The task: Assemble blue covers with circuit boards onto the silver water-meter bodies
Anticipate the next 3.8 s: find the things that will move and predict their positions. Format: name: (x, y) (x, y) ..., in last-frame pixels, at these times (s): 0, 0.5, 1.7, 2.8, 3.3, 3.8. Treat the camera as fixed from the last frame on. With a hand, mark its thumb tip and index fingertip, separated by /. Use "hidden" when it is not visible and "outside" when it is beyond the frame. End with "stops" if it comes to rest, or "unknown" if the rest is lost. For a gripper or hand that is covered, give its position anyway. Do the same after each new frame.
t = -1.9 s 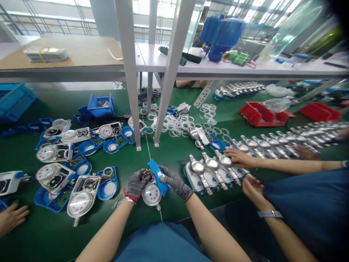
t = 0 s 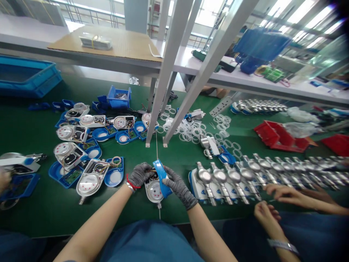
silver water-meter body: (154, 188) (154, 187) (151, 189) (150, 187) (152, 190) (165, 175)
blue cover with circuit board: (162, 178) (161, 178) (153, 178) (151, 177) (148, 177) (164, 179)
left hand: (154, 172)/(153, 170) (152, 175)/(152, 173) (145, 176)/(144, 174) (144, 178)/(143, 173) (144, 178)/(144, 175) (160, 179)/(155, 168)
right hand: (164, 180)/(163, 167) (162, 180)/(163, 167) (150, 190)/(156, 174) (155, 189)/(160, 181) (253, 219)/(229, 220) (224, 208)/(219, 194)

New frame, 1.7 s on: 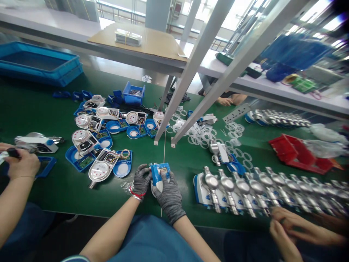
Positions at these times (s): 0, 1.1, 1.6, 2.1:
silver water-meter body: (157, 185) (157, 183) (158, 186) (172, 174)
blue cover with circuit board: (160, 175) (159, 174) (156, 173) (171, 178)
left hand: (152, 172)/(151, 169) (152, 173)/(150, 169) (152, 173)/(151, 170) (168, 176)/(163, 165)
right hand: (156, 186)/(163, 172) (162, 185)/(167, 178) (262, 231)/(234, 229) (230, 216)/(225, 201)

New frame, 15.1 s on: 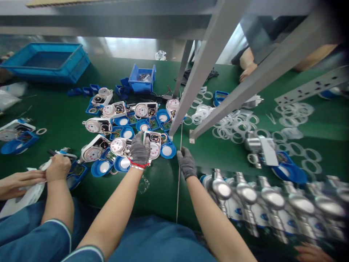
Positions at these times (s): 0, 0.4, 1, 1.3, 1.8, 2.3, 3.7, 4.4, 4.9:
silver water-meter body: (151, 147) (156, 150) (158, 176) (155, 176) (154, 174) (156, 173) (156, 176) stops
blue cover with circuit board: (167, 146) (170, 159) (177, 187) (179, 186) (181, 180) (182, 180) (186, 186) (184, 191) (182, 189)
small beige ring: (164, 138) (170, 148) (186, 182) (186, 178) (186, 173) (193, 182) (203, 185) (192, 179) (193, 176)
left hand: (148, 139)/(144, 134) (155, 142)/(152, 134) (162, 170)/(160, 158) (175, 182)/(176, 174) (174, 178)/(175, 174) (175, 177)/(175, 173) (175, 182)/(178, 185) (178, 182)/(174, 181) (179, 181)/(179, 181)
right hand: (180, 153)/(182, 148) (175, 165)/(178, 159) (185, 190)/(190, 182) (186, 169)/(187, 168) (184, 168)/(184, 167) (189, 171)/(187, 173) (200, 175)/(199, 175) (191, 171)/(190, 170) (191, 171)/(189, 170)

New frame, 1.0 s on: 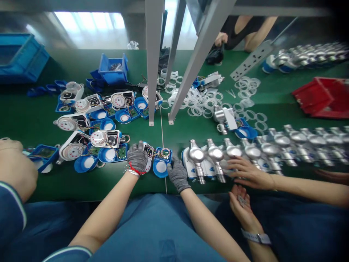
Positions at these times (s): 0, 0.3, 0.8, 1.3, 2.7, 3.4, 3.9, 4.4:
blue cover with circuit board: (162, 162) (163, 161) (164, 155) (164, 154) (168, 159) (167, 162) stops
small beige ring: (166, 153) (165, 150) (164, 145) (170, 150) (176, 148) (169, 148) (170, 146) (180, 153)
left hand: (146, 151)/(143, 141) (158, 158)/(159, 152) (157, 155)/(158, 151) (158, 154)/(158, 151) (159, 158)/(162, 161) (161, 158)/(159, 158) (163, 157)/(164, 158) (159, 165)/(160, 163)
right hand: (169, 163)/(173, 157) (168, 145)/(168, 145) (165, 145)/(166, 145) (170, 147)/(169, 149) (178, 146)/(178, 148) (172, 147)/(171, 146) (172, 146)/(171, 147) (183, 152)/(181, 151)

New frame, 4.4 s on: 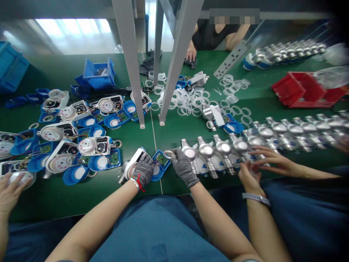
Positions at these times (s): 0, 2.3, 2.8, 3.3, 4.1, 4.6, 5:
blue cover with circuit board: (159, 165) hidden (151, 152) (151, 152) (151, 152) (151, 154) (150, 155)
right hand: (174, 152)/(172, 152) (179, 129)/(178, 132) (186, 107)/(185, 109) (157, 162)/(156, 161) (161, 160)/(159, 159) unknown

